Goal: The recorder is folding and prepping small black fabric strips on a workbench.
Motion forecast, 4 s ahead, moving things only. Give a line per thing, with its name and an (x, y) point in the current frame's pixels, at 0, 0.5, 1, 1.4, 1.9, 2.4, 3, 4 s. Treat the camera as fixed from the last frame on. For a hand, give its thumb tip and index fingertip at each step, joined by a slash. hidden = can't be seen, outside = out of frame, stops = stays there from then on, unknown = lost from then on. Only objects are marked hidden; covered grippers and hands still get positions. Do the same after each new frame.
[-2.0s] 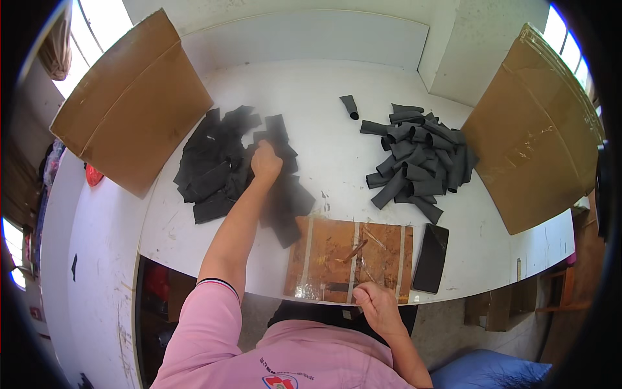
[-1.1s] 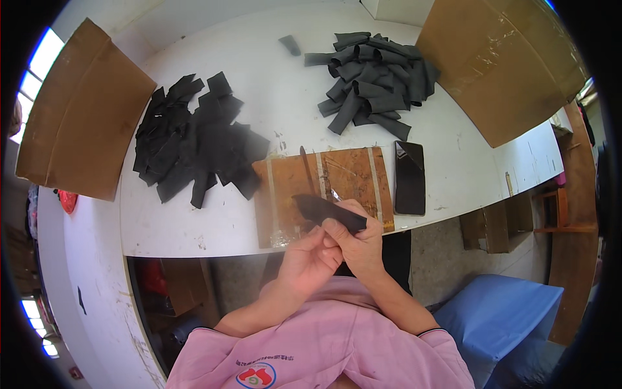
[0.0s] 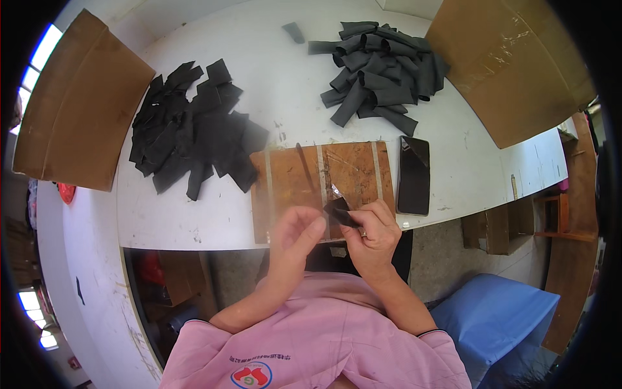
black fabric sleeve: (341, 213) (339, 218) (321, 202) (321, 219) (316, 251) (294, 155) (306, 173) (315, 173)
left hand: (317, 220)/(315, 215) (319, 219)/(322, 218) (314, 223)/(312, 216) (316, 227)/(314, 214) (301, 263)/(323, 229) (260, 140)/(270, 127) (282, 168)/(291, 148) (298, 167)/(299, 151)
right hand: (349, 226)/(350, 216) (346, 230)/(348, 219) (323, 232)/(330, 218) (331, 226)/(329, 223) (334, 222)/(334, 232) (314, 126)/(317, 140) (311, 159)/(313, 174) (304, 194)/(315, 167)

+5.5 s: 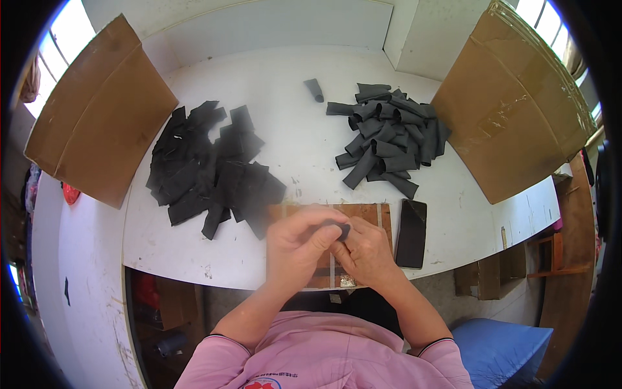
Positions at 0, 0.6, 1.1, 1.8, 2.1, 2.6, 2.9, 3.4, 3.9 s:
black fabric sleeve: (241, 119) (241, 119) (237, 121) (281, 199) (320, 273) (359, 273) (353, 273) (346, 275) (337, 250)
left hand: (337, 230)/(339, 219) (307, 222)/(311, 215) (257, 136)/(247, 133) (264, 220)/(265, 212) (302, 288)/(306, 283) (324, 273)/(320, 263) (336, 281)/(335, 278) (333, 276)/(332, 275) (322, 274)/(322, 267)
right hand: (329, 241)/(335, 231) (326, 246)/(340, 248) (397, 177)/(376, 196) (335, 276)/(331, 282) (319, 274)/(319, 271) (344, 273)/(355, 271) (352, 274)/(357, 273) (351, 280)/(354, 273) (334, 279)/(336, 271)

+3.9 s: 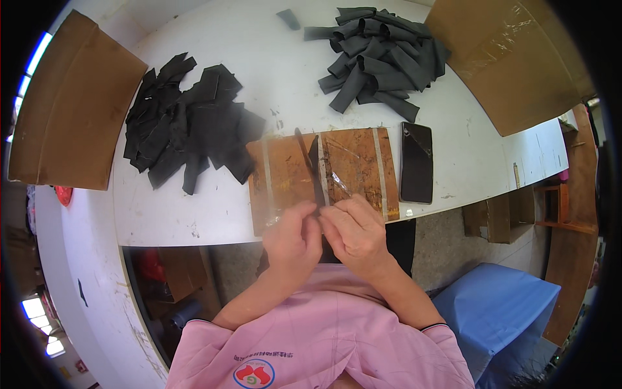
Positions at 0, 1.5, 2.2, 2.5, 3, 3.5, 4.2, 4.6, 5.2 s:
black fabric sleeve: (317, 180) (300, 188) (315, 206) (310, 202) (320, 246) (309, 194) (300, 136) (324, 155) (296, 140)
left hand: (312, 216)/(310, 207) (310, 210)/(305, 207) (308, 212)/(298, 197) (302, 204)/(298, 192) (322, 254)/(334, 213) (290, 177)/(291, 155) (283, 139)/(290, 115) (304, 155)/(307, 130) (306, 146)/(306, 136)
right hand: (327, 221)/(327, 210) (319, 211)/(325, 199) (327, 202)/(323, 193) (325, 205)/(322, 207) (332, 210)/(328, 218) (332, 165)/(332, 174) (307, 130)/(311, 148) (327, 141)/(326, 146) (311, 171)/(315, 159)

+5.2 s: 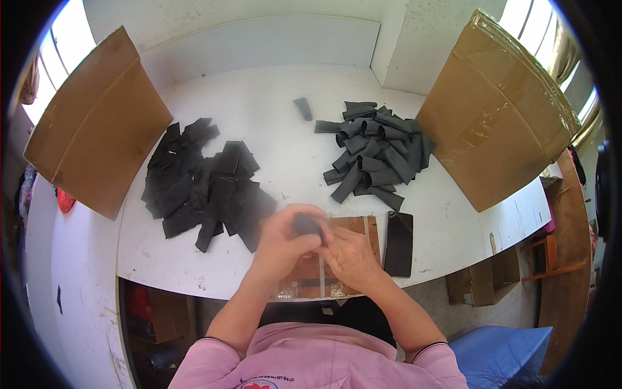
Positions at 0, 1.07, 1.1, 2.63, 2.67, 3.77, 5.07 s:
black fabric sleeve: hidden hidden hidden (228, 169) (227, 174) (339, 275) (315, 277)
left hand: (318, 234)/(317, 226) (297, 237)/(300, 222) (301, 235)/(304, 220) (224, 174)/(222, 173) (225, 181)/(223, 180) (318, 294)/(317, 286) (311, 289)/(307, 287)
right hand: (315, 250)/(318, 241) (315, 253)/(324, 246) (316, 253)/(324, 245) (320, 270)/(317, 279) (316, 274)/(313, 281) (344, 271)/(336, 269) (331, 276)/(341, 266)

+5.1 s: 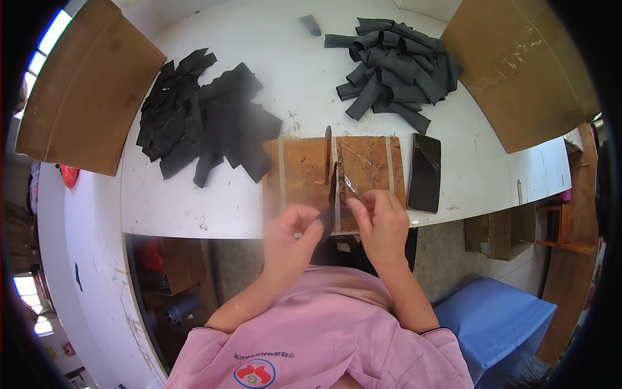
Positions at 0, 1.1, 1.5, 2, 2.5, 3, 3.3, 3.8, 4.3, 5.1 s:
black fabric sleeve: (328, 206) (329, 208) (333, 222) (341, 152) (323, 155) (324, 174) (322, 171) (333, 160) (313, 164) (322, 159)
left hand: (323, 221)/(319, 219) (316, 212)/(313, 191) (331, 233)/(338, 199) (294, 116)/(318, 98) (301, 146)/(311, 126) (300, 155)/(308, 140) (302, 153)/(311, 139) (316, 157)/(318, 150) (305, 150)/(308, 149) (342, 156)/(340, 144)
right hand: (348, 206)/(359, 194) (335, 206)/(336, 213) (339, 201)/(338, 205) (344, 110)/(345, 130) (330, 133)/(334, 153) (328, 150)/(328, 163) (324, 150)/(326, 162) (328, 167)/(344, 152) (325, 169)/(337, 162) (330, 172)/(334, 164)

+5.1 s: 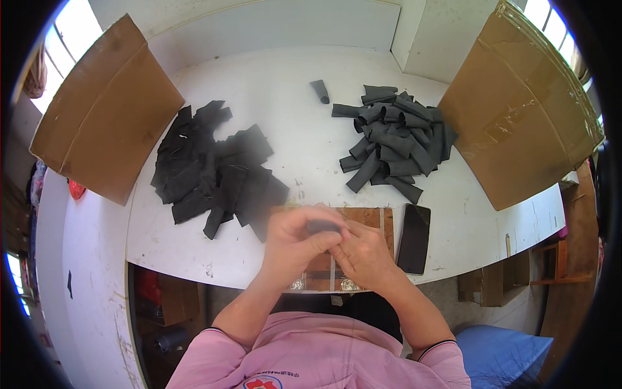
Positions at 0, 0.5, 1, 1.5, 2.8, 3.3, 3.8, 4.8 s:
black fabric sleeve: (323, 229) (333, 234) (317, 235) (413, 98) (347, 90) stops
black fabric sleeve: hidden hidden hidden (252, 152) (279, 216) (274, 232) (283, 244) (320, 277)
left hand: (339, 239)/(338, 227) (338, 237)/(340, 226) (289, 219)/(300, 219) (291, 159)/(277, 155) (253, 207)/(256, 205) (233, 211)/(229, 202) (274, 269)/(274, 257) (299, 298)/(298, 297)
right hand: (329, 245)/(333, 238) (329, 245)/(332, 235) (322, 251)/(338, 249) (402, 142)/(381, 158) (293, 254)/(302, 243) (289, 230)/(283, 243) (300, 240)/(289, 248) (322, 281)/(312, 284)

